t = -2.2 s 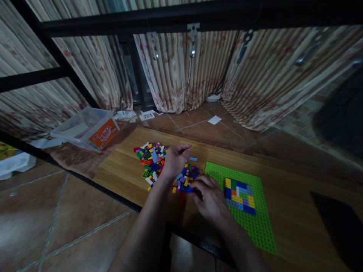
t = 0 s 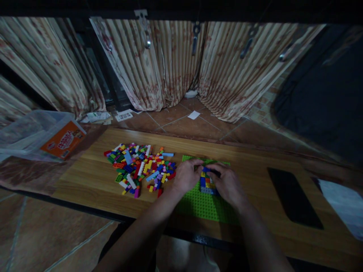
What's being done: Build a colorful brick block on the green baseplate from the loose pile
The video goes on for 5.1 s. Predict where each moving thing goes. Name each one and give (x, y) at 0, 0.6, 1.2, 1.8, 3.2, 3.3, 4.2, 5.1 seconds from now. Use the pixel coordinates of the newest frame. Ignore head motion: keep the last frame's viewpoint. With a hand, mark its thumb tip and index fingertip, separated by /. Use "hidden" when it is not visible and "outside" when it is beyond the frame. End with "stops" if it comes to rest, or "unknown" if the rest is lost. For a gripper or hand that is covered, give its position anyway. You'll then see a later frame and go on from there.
left hand: (202, 167)/(206, 163) (202, 168)/(206, 163) (201, 167)/(205, 162) (201, 168)/(205, 163) (201, 168)/(205, 164) (201, 168)/(205, 163) (199, 168)/(204, 161) (196, 162)/(199, 156)

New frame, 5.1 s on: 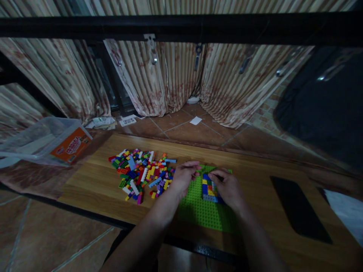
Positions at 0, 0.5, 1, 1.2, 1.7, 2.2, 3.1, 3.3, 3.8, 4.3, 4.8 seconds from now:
long dark blue brick: (133, 175) (133, 175) (132, 175) (132, 176) (131, 176) (149, 171) (217, 186) (208, 177) (209, 177) (212, 177) (209, 176)
left hand: (198, 169)/(201, 163) (205, 166)/(204, 162) (145, 144)/(148, 144) (118, 143)/(121, 141) (88, 149)/(92, 147) (103, 146)/(104, 144) (198, 176)/(202, 172) (199, 178)/(203, 173) (202, 179)/(207, 174) (201, 179)/(206, 173) (199, 181)/(205, 172)
right hand: (210, 173)/(208, 178) (204, 171)/(203, 172) (156, 187)/(151, 184) (147, 187)/(143, 184) (131, 179)/(134, 174) (149, 175)/(149, 172) (219, 187)/(211, 185) (217, 182)/(213, 179) (219, 183)/(213, 177) (226, 179)/(220, 169) (217, 185)/(213, 174)

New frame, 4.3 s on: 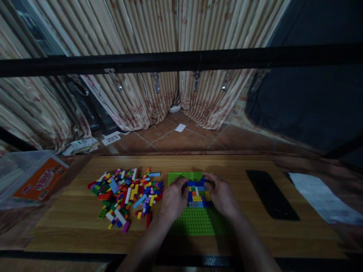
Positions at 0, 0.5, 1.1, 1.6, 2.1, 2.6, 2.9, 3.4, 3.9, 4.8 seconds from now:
left hand: (186, 188)/(190, 181) (184, 190)/(189, 180) (185, 190)/(190, 181) (187, 189)/(191, 181) (187, 189)/(192, 181) (189, 193)/(195, 185) (192, 197)/(195, 187) (190, 198)/(195, 187) (198, 196)/(194, 181) (204, 205)/(198, 185)
right hand: (208, 183)/(202, 174) (201, 191)/(197, 181) (206, 189)/(201, 179) (202, 189)/(196, 176) (202, 189)/(196, 177) (203, 189)/(196, 176) (202, 189)/(195, 176) (201, 189)/(197, 177) (207, 180)/(207, 174) (201, 185)/(201, 179)

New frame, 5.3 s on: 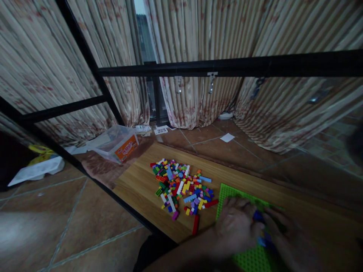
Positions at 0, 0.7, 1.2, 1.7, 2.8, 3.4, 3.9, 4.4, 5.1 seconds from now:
green brick: hidden hidden hidden hidden (241, 203) (252, 201) (256, 205) (258, 206) (262, 209)
left hand: (267, 229)/(259, 211) (157, 166)/(155, 157) (154, 175)/(150, 162) (157, 175)/(155, 165) (246, 205)/(244, 195) (244, 209)/(251, 199) (248, 213)/(256, 203) (253, 217)/(258, 205) (257, 223)/(260, 208)
right hand: (265, 216)/(263, 211) (261, 212)/(261, 209) (260, 213)/(259, 208) (259, 210)/(260, 207) (292, 221)/(283, 211) (270, 215)/(262, 206) (267, 214)/(259, 205) (268, 215)/(258, 206) (272, 210)/(263, 208)

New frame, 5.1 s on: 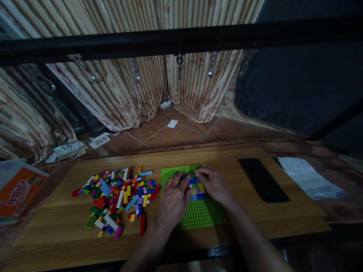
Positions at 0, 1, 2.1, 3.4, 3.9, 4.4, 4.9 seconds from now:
small white brick: hidden hidden (146, 205) (192, 180) (197, 180) stops
left hand: (190, 189)/(190, 176) (188, 187)/(188, 173) (118, 162)/(126, 167) (132, 163)/(136, 167) (140, 164)/(143, 168) (144, 166)/(147, 169) (165, 175)/(170, 174)
right hand: (197, 173)/(193, 175) (199, 171)/(195, 171) (154, 202)/(148, 201) (192, 181)/(193, 180) (198, 180)/(197, 180) (198, 180)/(197, 179) (196, 179)/(197, 176)

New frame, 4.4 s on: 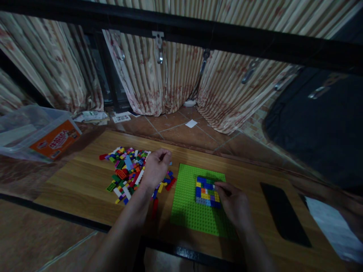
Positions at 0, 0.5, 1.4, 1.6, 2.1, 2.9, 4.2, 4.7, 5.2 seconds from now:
small white brick: (214, 186) (214, 185) (199, 183) (195, 182) hidden hidden (214, 185) stops
left hand: (172, 154)/(172, 158) (188, 169)/(193, 171) (197, 180)/(201, 176) (184, 166)/(188, 161) (165, 154)/(169, 150) (170, 155)/(172, 153) (193, 179)/(197, 178) (194, 179)/(198, 179) (195, 183)/(199, 177)
right hand: (217, 186)/(214, 185) (214, 184)/(215, 182) (217, 181)/(217, 180) (198, 185)/(195, 182) (167, 188)/(163, 186) (172, 184)/(167, 180) (217, 188)/(213, 186) (216, 187)/(212, 185) (216, 186)/(214, 183)

